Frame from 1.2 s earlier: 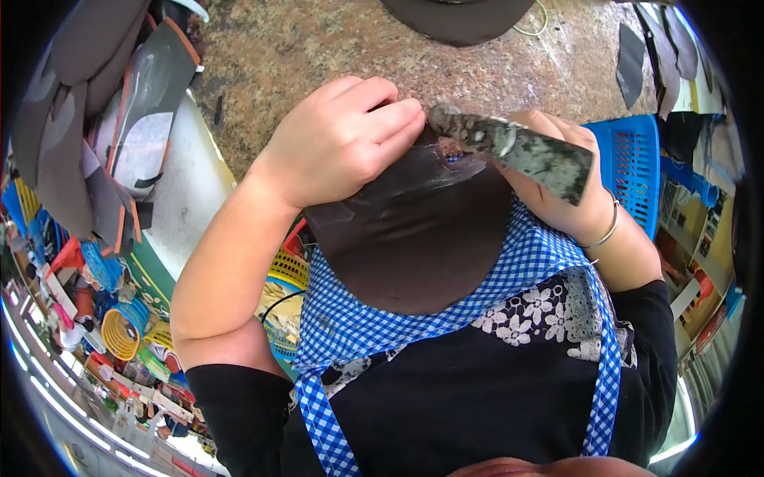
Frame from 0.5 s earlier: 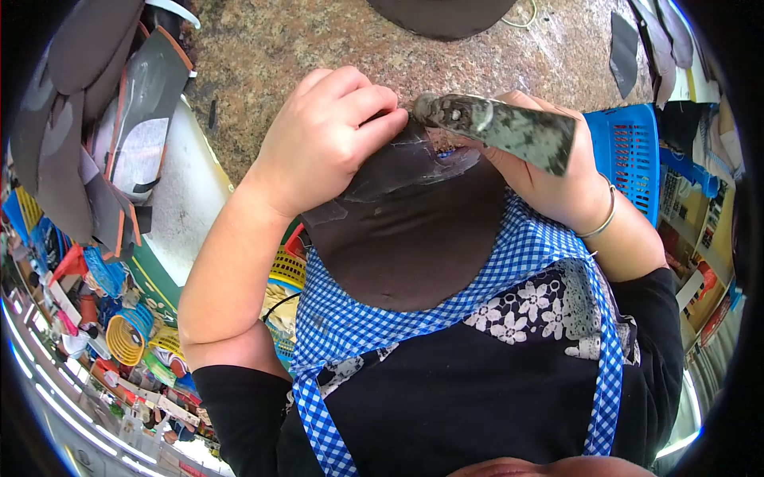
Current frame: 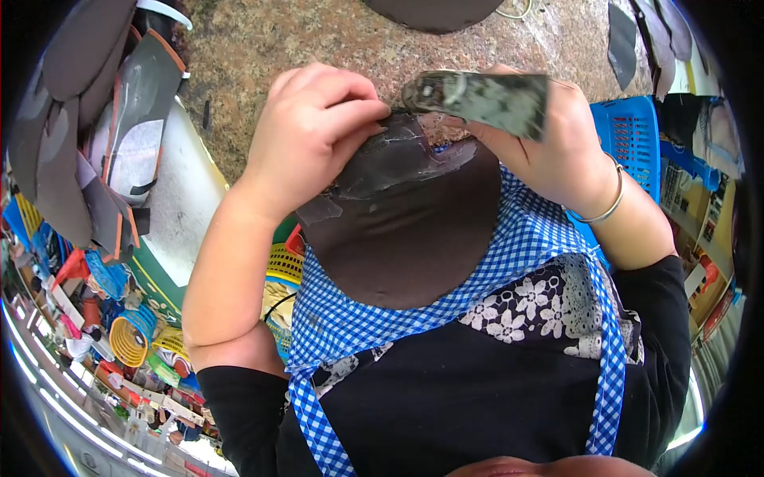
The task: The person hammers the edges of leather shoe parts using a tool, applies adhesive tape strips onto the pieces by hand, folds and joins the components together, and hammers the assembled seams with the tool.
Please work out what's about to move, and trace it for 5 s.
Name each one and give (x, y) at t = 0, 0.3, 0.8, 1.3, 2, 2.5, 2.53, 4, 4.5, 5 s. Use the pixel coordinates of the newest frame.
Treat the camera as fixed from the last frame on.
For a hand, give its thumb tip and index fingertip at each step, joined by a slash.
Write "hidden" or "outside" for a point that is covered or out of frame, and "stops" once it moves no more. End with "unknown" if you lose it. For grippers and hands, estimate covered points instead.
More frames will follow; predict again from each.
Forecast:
mottled metal hammer with wooden handle: (477, 101) (459, 129) (462, 128) (438, 117) (427, 129) (408, 138) (407, 149) (383, 139) (367, 164) (354, 173)
dark brown leather shoe upper: (402, 215) (404, 218) (410, 217) (413, 215) (423, 216) (428, 210) (428, 211) (434, 201) stops
left hand: (368, 126)/(377, 111) (373, 134)/(386, 124) (356, 146)/(373, 132) (343, 149)/(356, 131) (342, 167)/(347, 139) (341, 171)/(341, 147) (343, 174)/(343, 147) (330, 183)/(328, 167) (332, 182)/(323, 172) (332, 183)/(319, 176)
right hand: (463, 128)/(489, 105) (450, 137)/(471, 105) (446, 136)/(460, 102) (428, 133)/(449, 102) (426, 136)/(431, 105) (407, 145)/(420, 113) (406, 144)/(418, 113) (378, 149)/(383, 115) (372, 167)/(375, 134) (357, 175)/(365, 141)

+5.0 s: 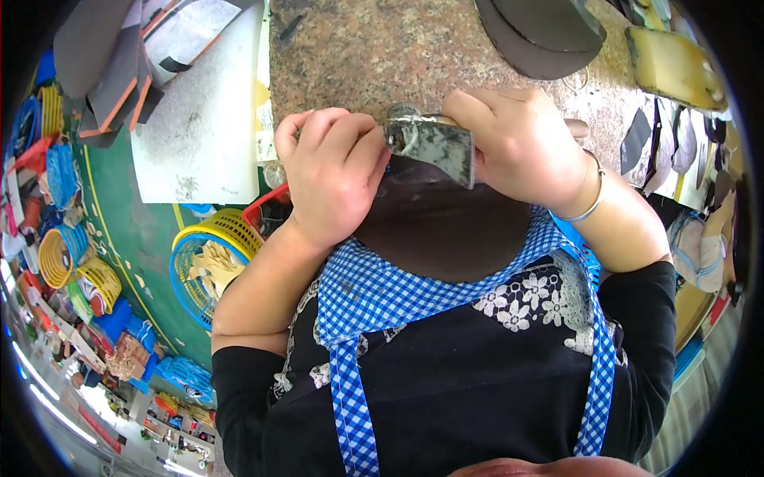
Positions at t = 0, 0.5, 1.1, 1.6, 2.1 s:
mottled metal hammer with wooden handle: (434, 143) (437, 142) (449, 115) (643, 12) (632, 63)
dark brown leather shoe upper: (442, 211) (443, 211) (443, 197) outside outside
left hand: (385, 148)/(382, 135) (388, 160)/(386, 151) (389, 156)/(366, 174) unknown
right hand: (434, 146)/(461, 121) (444, 149)/(461, 125) (457, 113)/(477, 94) (651, 31)/(667, 23) (608, 71)/(608, 60)

